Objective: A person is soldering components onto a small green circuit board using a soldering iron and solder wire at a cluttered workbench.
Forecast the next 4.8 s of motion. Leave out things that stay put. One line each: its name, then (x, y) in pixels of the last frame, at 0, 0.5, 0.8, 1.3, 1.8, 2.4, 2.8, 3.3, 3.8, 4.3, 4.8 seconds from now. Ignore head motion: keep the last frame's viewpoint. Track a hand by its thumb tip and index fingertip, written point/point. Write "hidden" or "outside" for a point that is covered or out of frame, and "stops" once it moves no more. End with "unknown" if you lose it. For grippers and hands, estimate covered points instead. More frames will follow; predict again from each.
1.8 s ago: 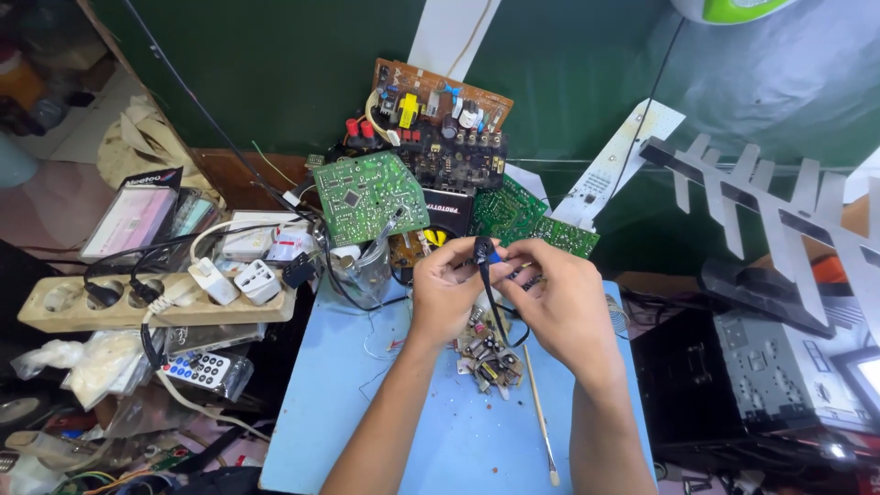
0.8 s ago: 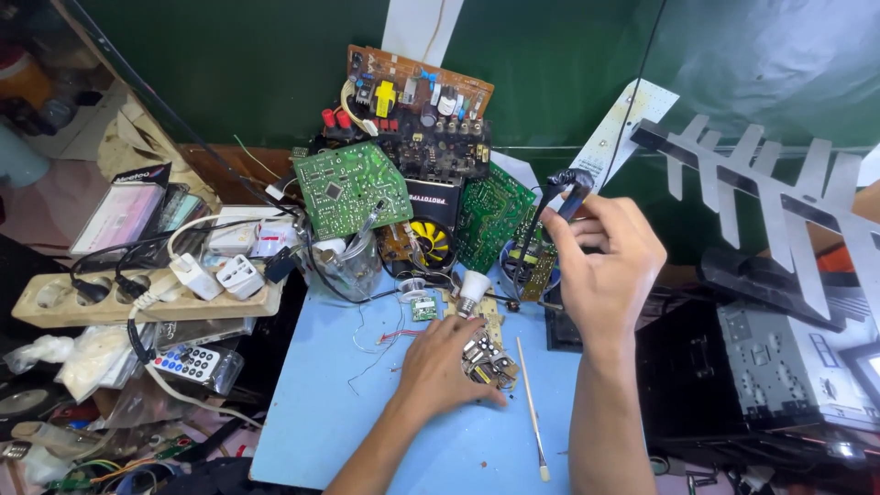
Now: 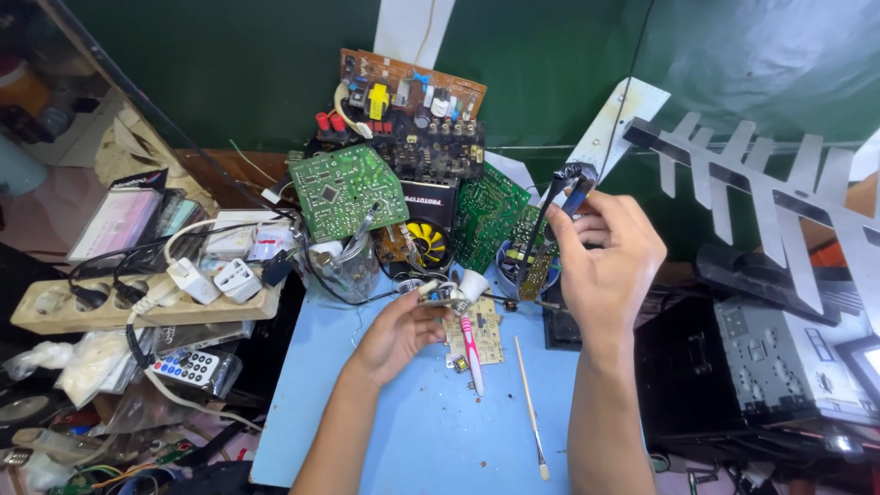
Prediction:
blue and black soldering iron: (569, 201) (551, 206) (528, 213) (533, 213) (534, 208) (569, 201) (556, 203) (564, 197) (548, 199) (545, 205) (542, 207)
small green circuit board: (440, 296) (455, 289) (448, 279) (438, 271) (443, 275) (447, 284) (446, 277) (449, 277) (455, 284) (460, 290) (462, 289)
left hand: (428, 301)/(445, 297) (425, 274)/(475, 299) (414, 278)/(463, 296) (406, 275)/(452, 282) (402, 273)/(461, 294) (410, 281)/(446, 296) (451, 292)/(443, 293) (450, 293)/(444, 290) (452, 295)/(447, 293) (458, 303)/(451, 300) (455, 301)/(451, 300)
right hand: (553, 209)/(571, 194) (531, 204)/(547, 195) (513, 212)/(530, 203) (515, 213)/(529, 195) (517, 209)/(529, 194) (548, 192)/(563, 179) (573, 184)/(581, 176) (557, 191)/(582, 189) (525, 199)/(546, 188) (528, 202)/(544, 193) (541, 200)/(544, 181)

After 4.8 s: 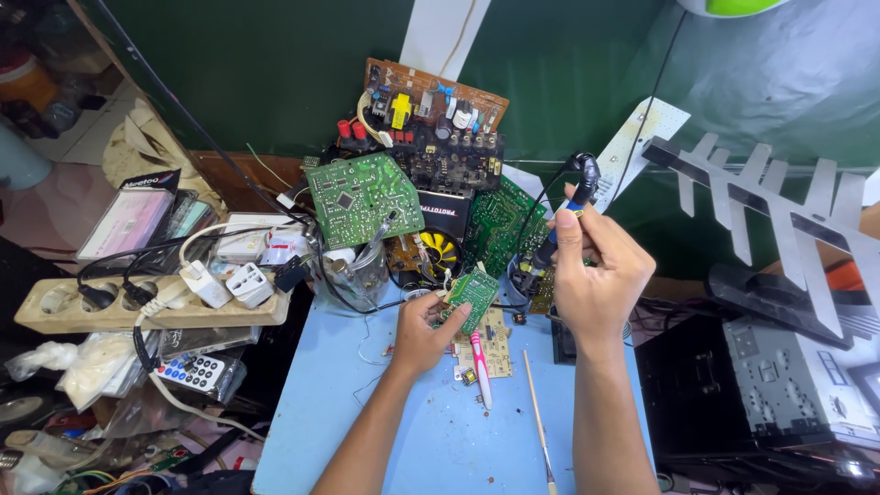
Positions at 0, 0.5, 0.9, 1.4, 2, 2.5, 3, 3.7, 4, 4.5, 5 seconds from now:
blue and black soldering iron: (565, 217) (566, 218) (566, 216) (569, 217) (581, 214) (573, 217) (561, 213) (573, 208) (578, 208) (593, 240) (628, 267)
small green circuit board: (472, 297) (472, 296) (470, 296) (470, 297) (461, 297) (462, 303) (455, 286) (466, 286) stops
left hand: (465, 309)/(460, 307) (465, 310)/(459, 307) (464, 308)/(458, 305) (465, 308)/(459, 308) (456, 298)/(446, 313) (452, 302)/(441, 320) (442, 298)/(450, 300) (464, 315)/(463, 308) (468, 315)/(463, 300) (466, 307)/(457, 304) (471, 308)/(462, 307)
right hand: (565, 210)/(568, 191) (564, 213)/(567, 191) (559, 212)/(558, 195) (556, 215)/(554, 209) (567, 216)/(566, 204) (552, 226)/(560, 209) (547, 222)/(550, 203) (553, 214)/(560, 194) (553, 220)/(564, 204) (571, 254)/(585, 236) (609, 284)/(609, 262)

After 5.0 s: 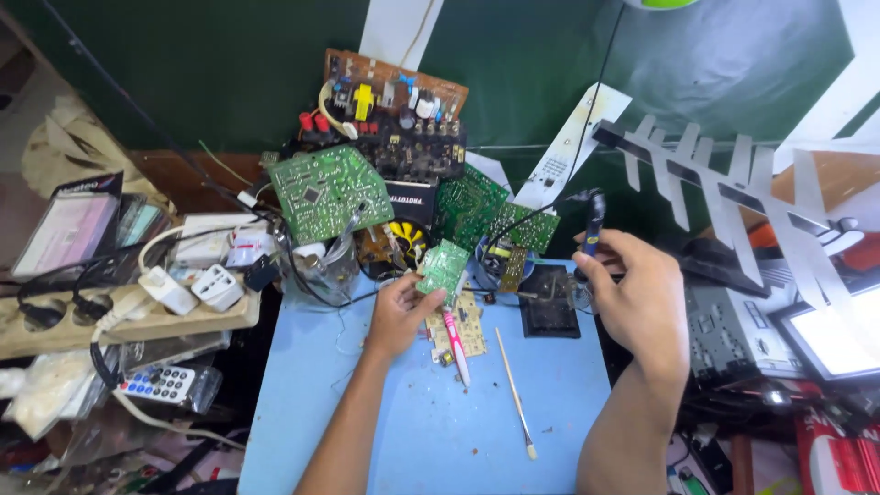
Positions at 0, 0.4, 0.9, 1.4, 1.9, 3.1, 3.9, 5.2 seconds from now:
blue and black soldering iron: (591, 241) (603, 291) (595, 311) (583, 302) (581, 301) (581, 301) (582, 304) (533, 281)
small green circuit board: (443, 268) (430, 279) (428, 276) (427, 277) (427, 276) (423, 278) (424, 278) (422, 291)
left hand: (450, 293)/(441, 292) (439, 293)/(433, 298) (434, 294)/(433, 295) (433, 295)/(433, 294) (434, 294)/(434, 292) (438, 292)/(430, 295) (434, 292)/(433, 296) (415, 296)/(428, 301)
right hand: (579, 257)/(577, 237) (579, 300)/(590, 296) (577, 312)/(590, 304) (575, 319)/(598, 293) (524, 358)/(543, 351) (522, 310)/(569, 305) (551, 330)/(609, 316) (518, 295)/(533, 278)

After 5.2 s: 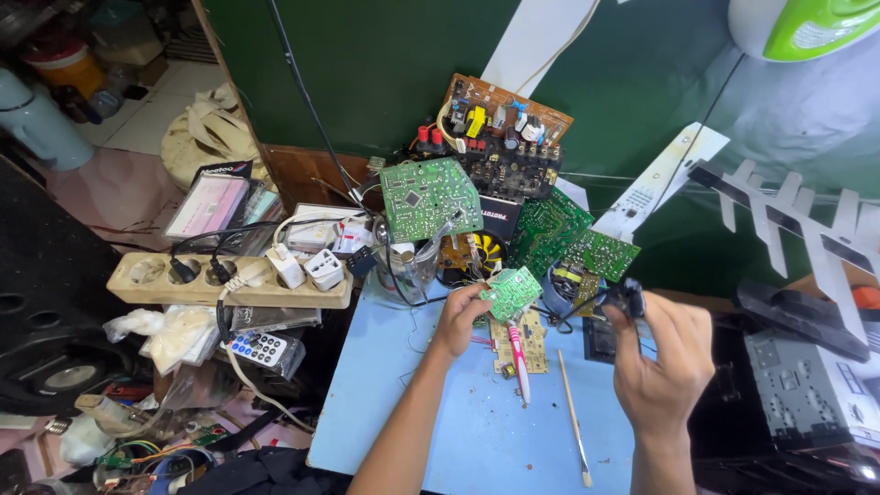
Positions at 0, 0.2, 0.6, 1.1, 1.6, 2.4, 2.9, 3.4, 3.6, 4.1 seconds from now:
blue and black soldering iron: (623, 298) (620, 260) (647, 220) (654, 218) (630, 221) (615, 222) (609, 227) (620, 229) (611, 227) (580, 229)
small green circuit board: (512, 293) (512, 292) (518, 276) (522, 293) (512, 304) (514, 318) stops
white spool of solder wire: hidden hidden hidden hidden hidden (472, 296) (492, 244) (491, 227) (493, 260) (474, 302)
left hand: (491, 301)/(503, 307) (492, 298)/(497, 308) (512, 299)/(512, 303) (507, 298)/(509, 297) (518, 308)/(515, 293) (477, 305)/(463, 289) (503, 261)/(474, 243) (504, 240)/(473, 218) (492, 261)/(478, 236) (472, 307)/(457, 288)
right hand: (611, 307)/(627, 294) (600, 264)/(614, 259) (636, 213)/(656, 199) (648, 215)/(658, 213) (626, 218)/(633, 213) (614, 218)/(617, 208) (608, 228)/(609, 217) (611, 227)/(612, 216) (608, 226)/(612, 214) (573, 243)/(570, 231)

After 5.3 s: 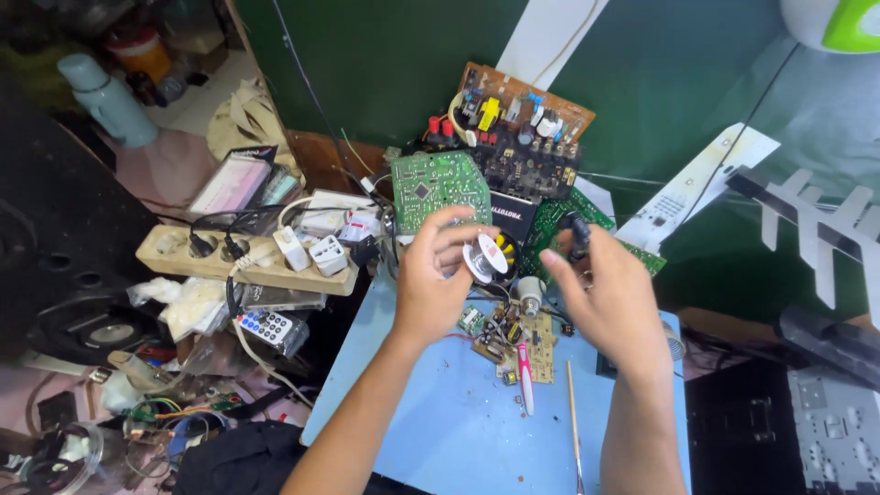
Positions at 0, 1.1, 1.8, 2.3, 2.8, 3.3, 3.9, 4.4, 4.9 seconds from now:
blue and black soldering iron: (577, 242) (677, 261) (692, 299) (662, 361) (670, 362) (670, 349) stops
white spool of solder wire: (484, 258) (474, 316) (466, 317) (462, 313) (461, 315) (460, 316) (462, 308) (491, 273) (484, 327)
left hand: (481, 255)/(478, 216) (480, 308)/(481, 300) (476, 307)/(474, 301) (468, 308)/(469, 301) (469, 306)/(468, 300) (466, 308)/(470, 300) (464, 310)/(467, 304) (476, 306)/(475, 314) (471, 303)/(471, 318)
right hand: (549, 248)/(560, 243) (661, 265)/(664, 281) (680, 292)/(671, 315) (660, 361)/(648, 349) (658, 358)/(655, 348) (680, 403)/(704, 338) (455, 326)/(457, 297) (496, 284)/(494, 256) (479, 351)/(478, 318)

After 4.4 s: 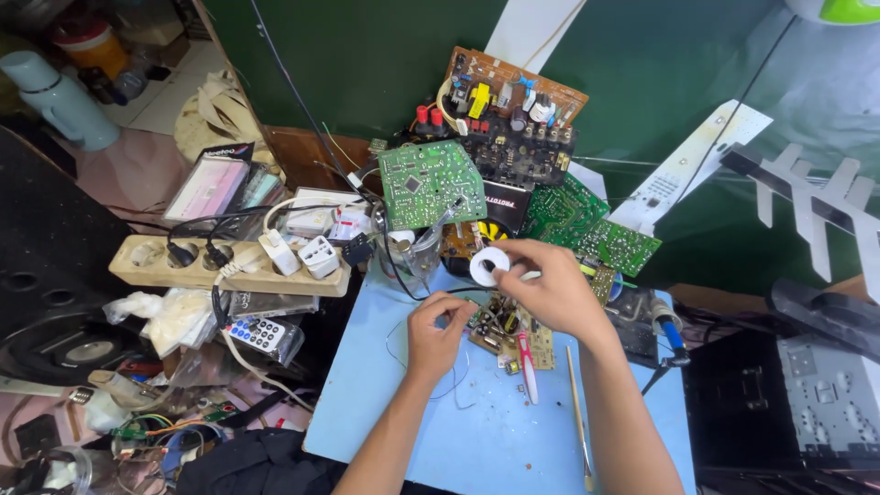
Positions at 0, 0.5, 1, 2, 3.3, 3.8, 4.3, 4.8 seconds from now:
white spool of solder wire: (490, 267) (485, 321) (492, 291) (569, 217) (546, 217) (570, 234) (548, 225) (560, 218)
left hand: (474, 299)/(474, 307) (469, 297)/(470, 313) (475, 306)/(481, 300) (546, 243)/(553, 246) (535, 224)/(527, 212) (538, 246)/(539, 234) (533, 225)/(531, 203) (521, 260)/(522, 246)
right hand: (496, 278)/(492, 249) (482, 346)/(478, 312) (480, 320)/(492, 286) (549, 234)/(570, 201) (534, 238)/(545, 204) (581, 243)/(583, 205) (541, 242)/(545, 200) (550, 240)/(575, 204)

